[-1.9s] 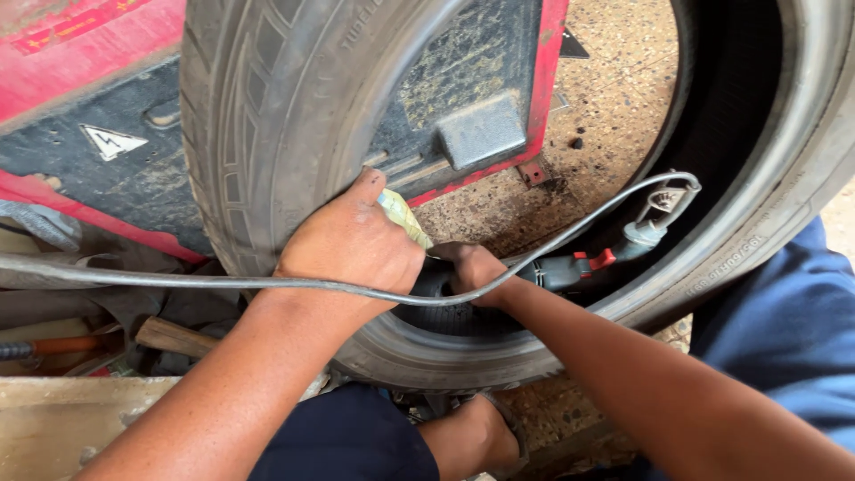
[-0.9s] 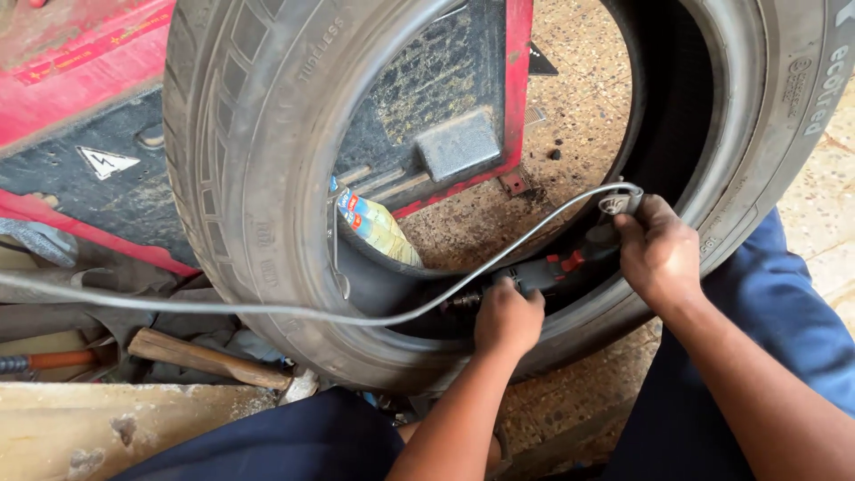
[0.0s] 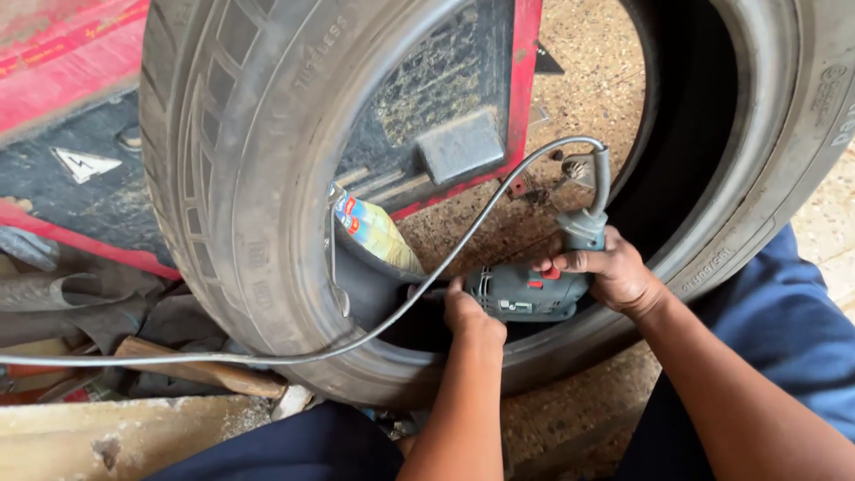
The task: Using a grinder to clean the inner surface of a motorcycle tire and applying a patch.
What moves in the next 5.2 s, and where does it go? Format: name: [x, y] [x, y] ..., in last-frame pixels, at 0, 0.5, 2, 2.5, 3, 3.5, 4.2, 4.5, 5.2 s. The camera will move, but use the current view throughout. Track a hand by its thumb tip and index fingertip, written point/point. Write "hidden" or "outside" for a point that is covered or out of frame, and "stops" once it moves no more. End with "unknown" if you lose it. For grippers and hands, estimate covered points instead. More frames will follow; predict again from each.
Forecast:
grey corded electric drill with pink grinding stone: [532, 287] [529, 285] [529, 284] [531, 283] [524, 287] [526, 293] [539, 281] [507, 292] [516, 293]
left hand: [457, 272]/[478, 262] [455, 270]/[473, 265] [451, 268]/[460, 263] [449, 266]/[454, 264] [442, 269]/[448, 268] [446, 274]/[453, 275] [454, 268]/[450, 260] [430, 276]/[440, 273] [439, 274]/[442, 277]
right hand: [557, 262]/[548, 248] [576, 252]/[569, 239] [583, 249]/[574, 237] [580, 248]/[573, 241] [570, 251]/[565, 244] [569, 251]/[568, 244] [590, 247]/[584, 234] [549, 255]/[550, 245] [556, 249]/[556, 243]

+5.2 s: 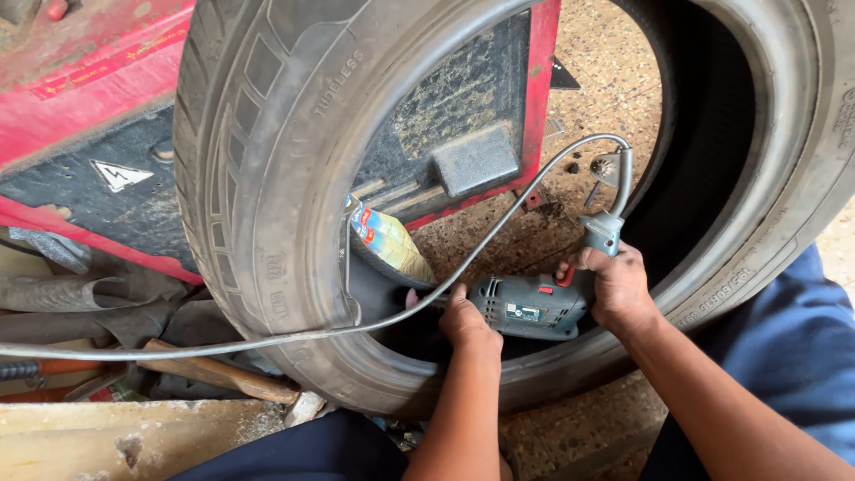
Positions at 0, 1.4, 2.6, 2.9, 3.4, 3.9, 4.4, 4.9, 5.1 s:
grey corded electric drill with pink grinding stone: [536, 301] [558, 293] [551, 293] [558, 294] [558, 294] [570, 287] [543, 295] [550, 292] [543, 293]
left hand: [458, 280]/[461, 283] [485, 275]/[491, 275] [478, 277]/[488, 278] [483, 277]/[491, 279] [482, 277]/[490, 279] [496, 268]/[497, 267] [468, 279]/[477, 276] stops
right hand: [576, 258]/[577, 252] [598, 250]/[599, 232] [595, 247]/[591, 220] [596, 248]/[597, 235] [599, 248]/[602, 235] [625, 245]/[623, 238] [586, 250]/[585, 239] [592, 249]/[591, 235] [588, 248]/[587, 227]

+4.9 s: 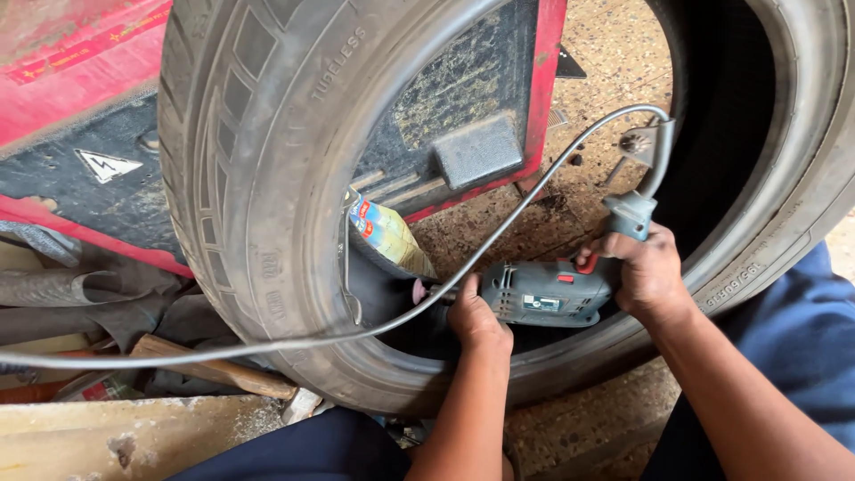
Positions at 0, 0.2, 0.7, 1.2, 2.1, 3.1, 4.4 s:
grey corded electric drill with pink grinding stone: [552, 290] [545, 291] [544, 291] [552, 289] [540, 292] [531, 290] [520, 287]
left hand: [467, 273]/[474, 270] [466, 273]/[475, 272] [468, 273]/[474, 271] [466, 271]/[472, 269] [461, 272]/[467, 272] [446, 268]/[451, 265] [438, 268]/[446, 262]
right hand: [597, 246]/[596, 233] [592, 245]/[592, 223] [590, 247]/[591, 237] [598, 247]/[598, 235] [591, 247]/[592, 239] [579, 247]/[576, 239] [572, 242]/[570, 233]

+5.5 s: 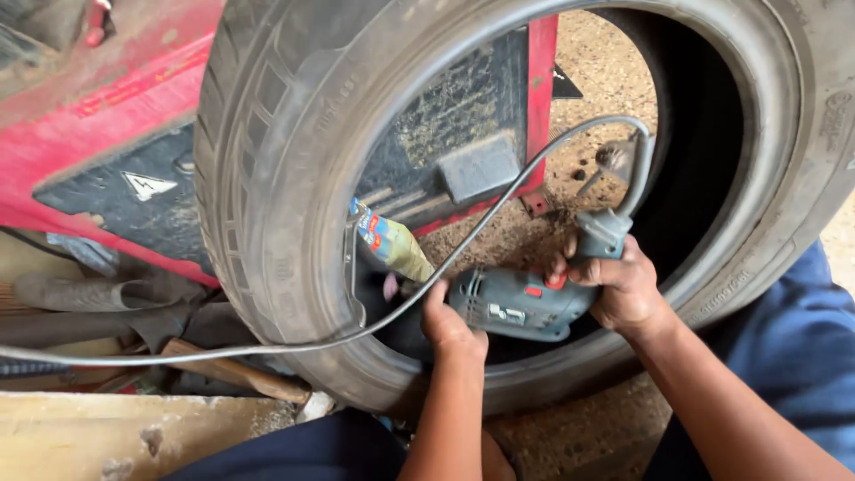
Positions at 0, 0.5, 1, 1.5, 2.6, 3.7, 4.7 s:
grey corded electric drill with pink grinding stone: [522, 302] [511, 305] [517, 307] [511, 306] [531, 295] [510, 310] [506, 308]
left hand: [443, 281]/[452, 273] [434, 280]/[445, 276] [434, 277]/[441, 276] [435, 279]/[438, 280] [439, 279]/[439, 270] [427, 284]/[433, 283] [430, 286]/[436, 288]
right hand: [580, 281]/[573, 253] [563, 276]/[557, 254] [567, 277]/[563, 259] [565, 275]/[562, 257] [589, 264]/[583, 241] [564, 272]/[561, 259] [563, 274]/[563, 261]

